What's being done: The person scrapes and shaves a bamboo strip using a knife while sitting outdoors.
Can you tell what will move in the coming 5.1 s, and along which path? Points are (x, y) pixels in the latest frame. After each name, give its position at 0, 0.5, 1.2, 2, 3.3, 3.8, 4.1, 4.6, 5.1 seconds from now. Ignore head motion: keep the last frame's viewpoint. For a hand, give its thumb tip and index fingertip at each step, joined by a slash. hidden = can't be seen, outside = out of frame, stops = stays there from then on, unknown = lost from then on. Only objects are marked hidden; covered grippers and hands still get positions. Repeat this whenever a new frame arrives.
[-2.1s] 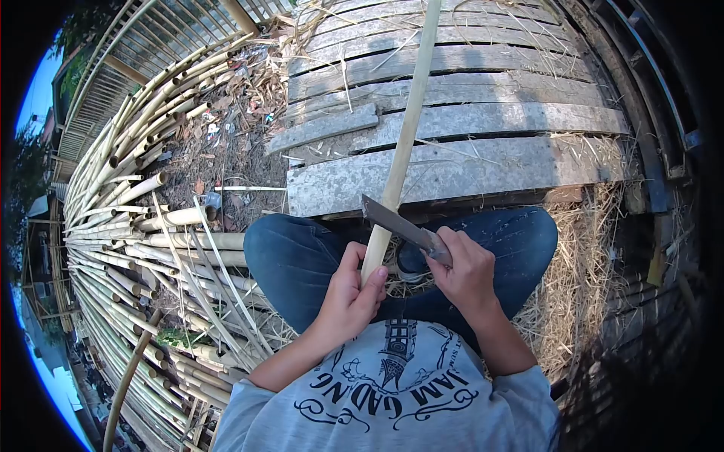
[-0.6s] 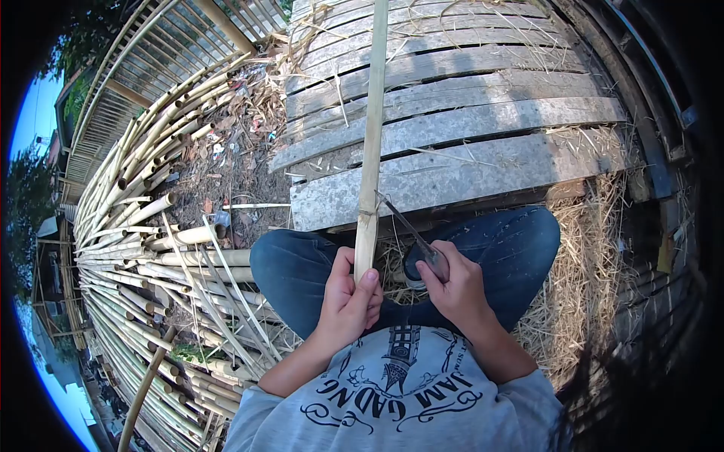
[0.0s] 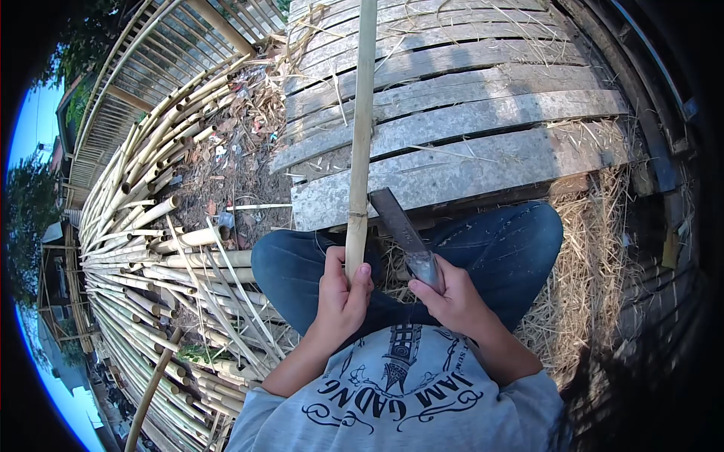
long bamboo strip: (361, 147) (396, 150) (382, 151) (434, 192) (434, 198) (435, 201) (436, 205) (417, 210) (408, 211)
metal-handled knife: (411, 241) (424, 234) (437, 223) (434, 217) (430, 254) (433, 253) (438, 253) (442, 232) (447, 221)
left hand: (367, 264)/(357, 262) (369, 267)/(361, 266) (365, 260)/(364, 265) (398, 286)/(388, 290) (408, 292)/(403, 299) (406, 296)/(400, 305) (403, 301)/(400, 309) (390, 299)/(386, 309) (381, 299)/(378, 308)
right hand: (413, 282)/(421, 275) (429, 267)/(438, 264) (432, 263)/(437, 251) (458, 231)/(466, 230) (450, 260)/(456, 253) (458, 258)/(461, 250) (460, 257)/(463, 249) (459, 247)/(466, 239) (462, 230)/(469, 224)

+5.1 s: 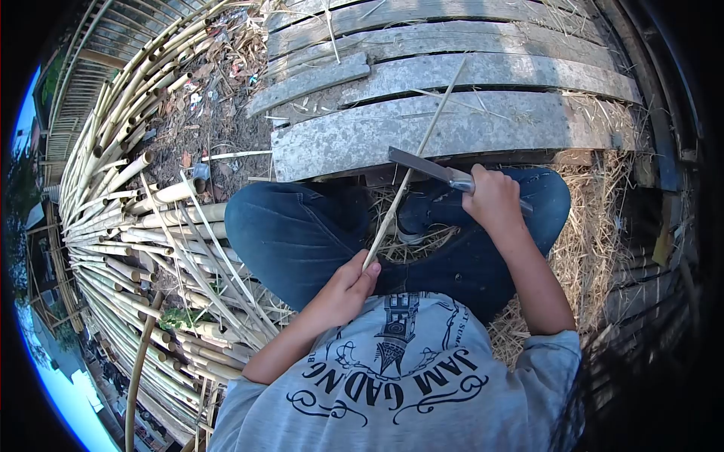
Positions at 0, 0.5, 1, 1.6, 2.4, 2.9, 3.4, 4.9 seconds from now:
long bamboo strip: (414, 163) (410, 167) (407, 166) (403, 163) (398, 169) (393, 168) (408, 184) (407, 195)
metal-handled knife: (452, 177) (419, 200) (407, 210) (431, 169) (435, 156) (427, 151) (410, 203) (454, 184)
left hand: (378, 265)/(375, 275) (382, 266)/(381, 277) (384, 269)/(383, 280) (378, 265)/(376, 273) (384, 279)/(368, 282) (382, 289)/(366, 282) (363, 304)/(349, 295) (365, 300)/(350, 306)
right hand: (469, 189)/(478, 183) (436, 207)/(443, 197) (432, 215)/(438, 201) (451, 175)/(457, 169) (453, 169)/(461, 161) (447, 169)/(456, 161) (438, 246)/(442, 239) (465, 245)/(472, 228)

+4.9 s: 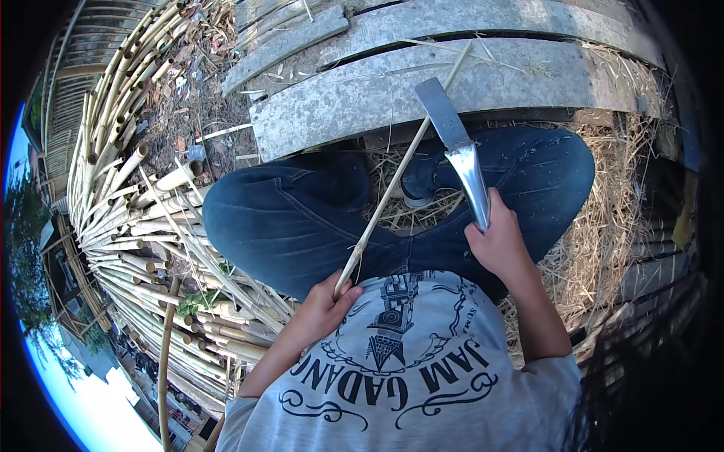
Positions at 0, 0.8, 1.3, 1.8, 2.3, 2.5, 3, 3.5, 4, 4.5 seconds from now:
metal-handled knife: (459, 149) (466, 131) (479, 115) (426, 172) (468, 117) (449, 144) (465, 121) (444, 130) (425, 158) (428, 155)
right hand: (473, 222)/(482, 202) (495, 204)/(499, 185) (502, 195)/(502, 173) (483, 223)/(483, 199) (498, 186)/(503, 166) (484, 216)/(492, 188) (499, 186)/(502, 162) (472, 200)/(479, 175) (464, 220)/(465, 194) (468, 216)/(470, 191)

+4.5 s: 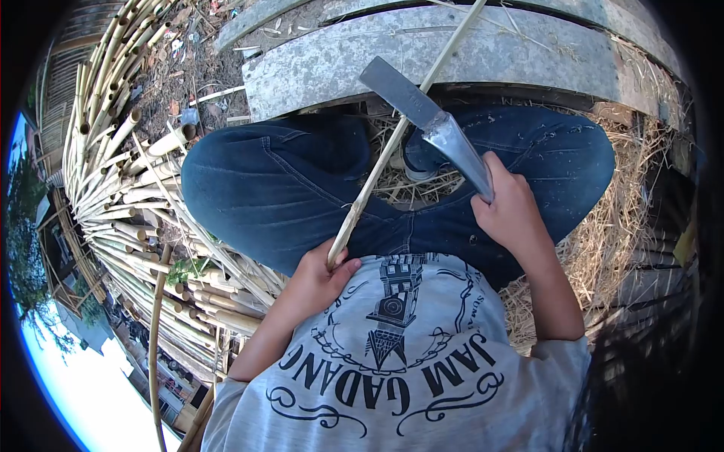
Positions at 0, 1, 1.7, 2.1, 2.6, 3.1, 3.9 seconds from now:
long bamboo strip: (399, 131) (398, 129) (402, 133) (400, 134) (395, 134) (390, 135) (385, 137)
metal-handled knife: (439, 124) (397, 178) (400, 167) (424, 177) (457, 103) (435, 123) (439, 118)
left hand: (360, 263)/(339, 266) (363, 262)/(339, 266) (353, 250)/(344, 258) (348, 246)/(345, 254) (343, 244)/(344, 265) (338, 242)/(336, 268) (338, 240)/(337, 265)
right hand: (479, 197)/(483, 169) (453, 236)/(454, 202) (449, 206)/(456, 180) (478, 188)/(487, 181) (498, 137)/(508, 134) (485, 140)/(496, 137) (484, 140)/(495, 138)

